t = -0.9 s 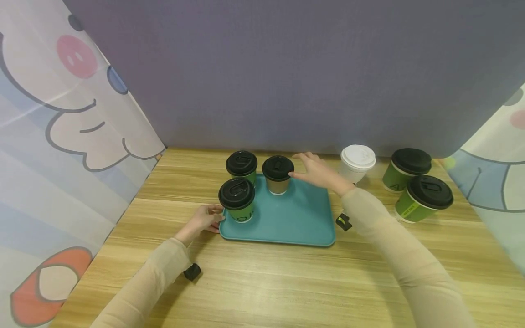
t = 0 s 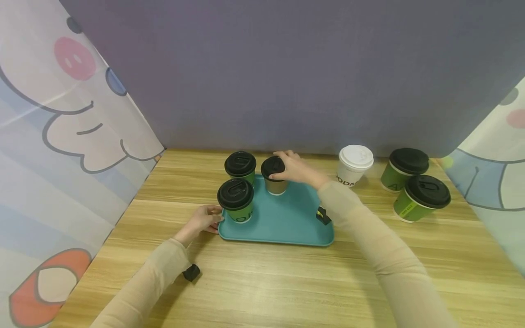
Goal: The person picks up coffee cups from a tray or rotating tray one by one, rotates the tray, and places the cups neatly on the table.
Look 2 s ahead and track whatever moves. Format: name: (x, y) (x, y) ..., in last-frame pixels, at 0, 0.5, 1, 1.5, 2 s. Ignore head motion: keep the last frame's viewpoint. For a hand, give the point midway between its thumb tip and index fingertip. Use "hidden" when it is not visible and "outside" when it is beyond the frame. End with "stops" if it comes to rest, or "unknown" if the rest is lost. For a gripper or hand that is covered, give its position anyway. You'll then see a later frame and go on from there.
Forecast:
brown paper cup with black lid: (276, 175) (275, 175) (276, 175) (278, 174) (289, 175)

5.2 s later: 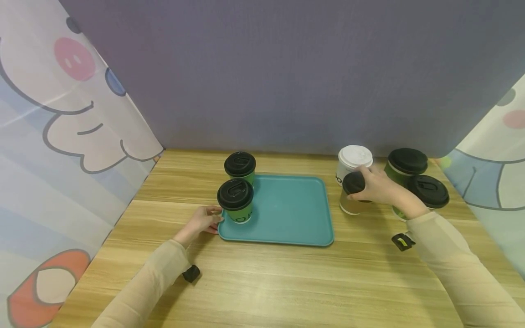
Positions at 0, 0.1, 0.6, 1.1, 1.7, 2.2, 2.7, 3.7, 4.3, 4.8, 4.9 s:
right hand: (356, 184) (356, 184) (356, 183) (355, 184) (354, 185) (352, 181) (339, 181) (299, 185) (276, 189) (256, 193) (253, 193)

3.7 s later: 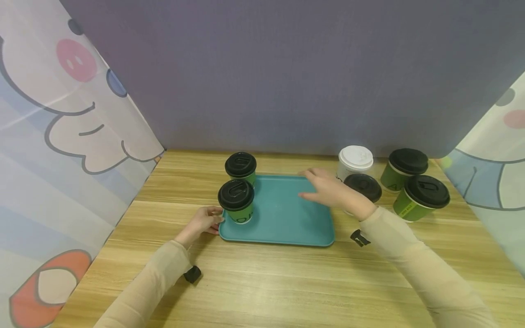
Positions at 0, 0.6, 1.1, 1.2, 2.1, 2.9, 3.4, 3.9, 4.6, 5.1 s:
green paper cup with black lid: (237, 201) (237, 201) (237, 201) (237, 201) (238, 201) (237, 202) (237, 201) (242, 203) (257, 199) (278, 196)
right hand: (299, 185) (277, 189) (257, 193) (254, 194) (228, 195) (220, 198) (220, 199) (224, 200) (241, 195) (265, 191)

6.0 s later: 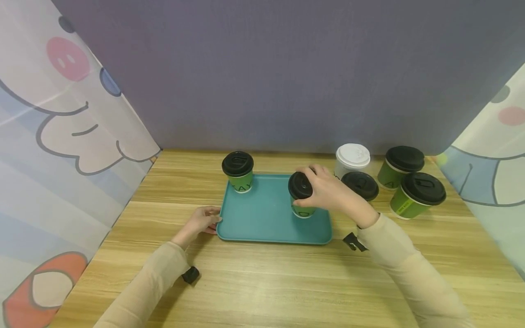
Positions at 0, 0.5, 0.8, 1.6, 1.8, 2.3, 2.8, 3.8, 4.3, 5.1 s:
green paper cup with black lid: (305, 194) (321, 196) (329, 197) (356, 205) (362, 208) (384, 213) (403, 219) (428, 226) (434, 228) (434, 230)
right hand: (296, 188) (315, 190) (325, 191) (352, 201) (359, 203) (385, 209) (406, 212) (436, 217) (444, 219) (444, 220)

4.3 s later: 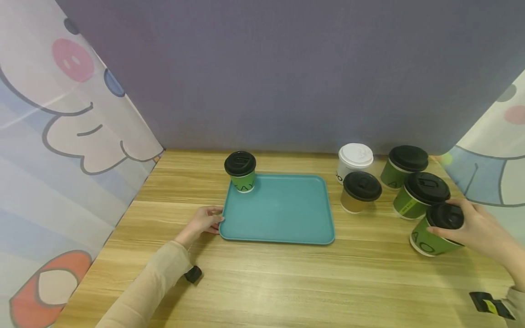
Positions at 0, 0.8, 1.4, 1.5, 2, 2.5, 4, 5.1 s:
right hand: (449, 220) (448, 220) (450, 221) (450, 221) (450, 213) (429, 204) (332, 196) (282, 182)

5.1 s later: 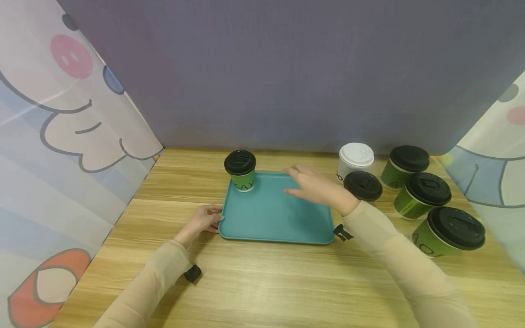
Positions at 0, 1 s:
right hand: (282, 181) (253, 165)

